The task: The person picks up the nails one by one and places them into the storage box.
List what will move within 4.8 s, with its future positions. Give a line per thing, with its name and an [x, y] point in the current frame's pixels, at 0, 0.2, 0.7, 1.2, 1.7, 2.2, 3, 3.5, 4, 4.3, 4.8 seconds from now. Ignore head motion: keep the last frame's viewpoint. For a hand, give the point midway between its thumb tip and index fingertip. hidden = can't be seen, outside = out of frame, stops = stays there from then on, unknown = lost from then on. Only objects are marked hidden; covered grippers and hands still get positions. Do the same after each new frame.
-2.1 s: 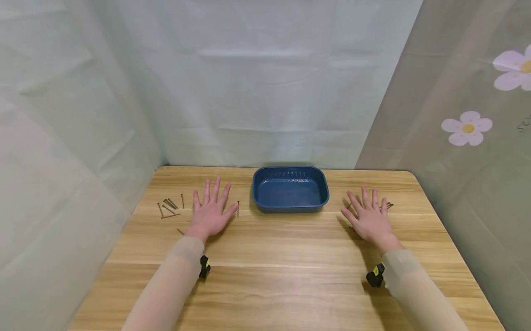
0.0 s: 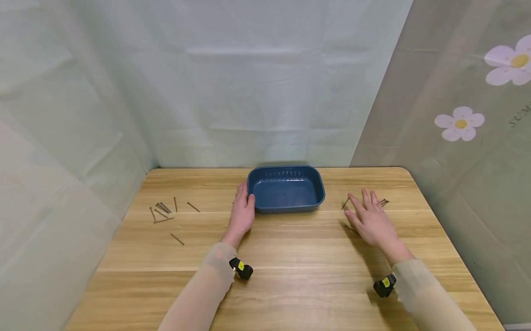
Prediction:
dark metal nail: [348, 228] [348, 228] [348, 228] [348, 228] [350, 229] [351, 228] [348, 225] [339, 212] [320, 200] [310, 197] [291, 194]
right hand: [340, 203] [340, 203] [343, 213] [347, 229] [348, 233] [349, 233] [347, 228] [336, 217] [317, 207] [306, 204] [288, 200]

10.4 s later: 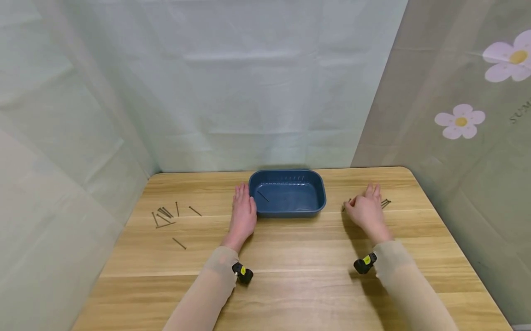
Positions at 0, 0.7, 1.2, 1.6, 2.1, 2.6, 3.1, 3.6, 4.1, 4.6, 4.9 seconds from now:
dark metal nail: [345, 206] [347, 204] [347, 201] [347, 201] [347, 202] [346, 201] [344, 202] [340, 200] [333, 193] [322, 190] [312, 188]
right hand: [341, 208] [341, 209] [346, 208] [346, 207] [346, 208] [344, 210] [343, 211] [337, 209] [327, 201] [318, 196] [307, 195]

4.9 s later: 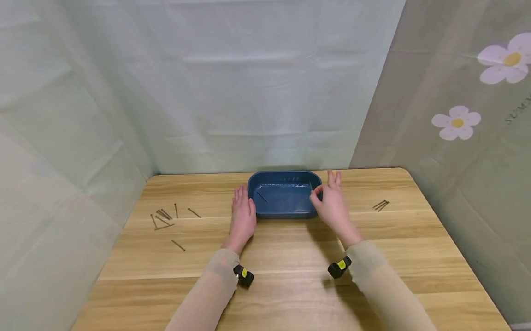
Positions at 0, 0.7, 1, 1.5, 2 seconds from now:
dark metal nail: [311, 188] [289, 192] [286, 191] [282, 194] [273, 193]
right hand: [306, 196] [284, 200] [281, 198] [278, 199] [270, 199]

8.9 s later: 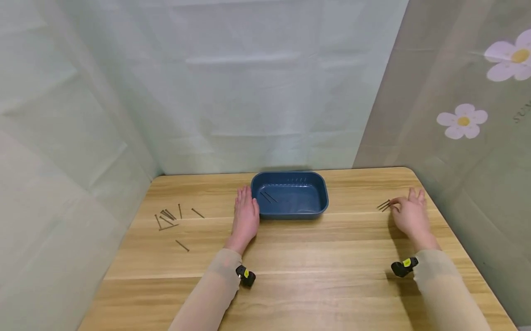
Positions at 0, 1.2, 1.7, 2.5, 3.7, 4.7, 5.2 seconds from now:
dark metal nail: [387, 207] [386, 216] [385, 217] [384, 218] [370, 211] [331, 204] [312, 200]
right hand: [384, 206] [384, 216] [384, 219] [384, 221] [368, 221] [328, 210] [309, 207]

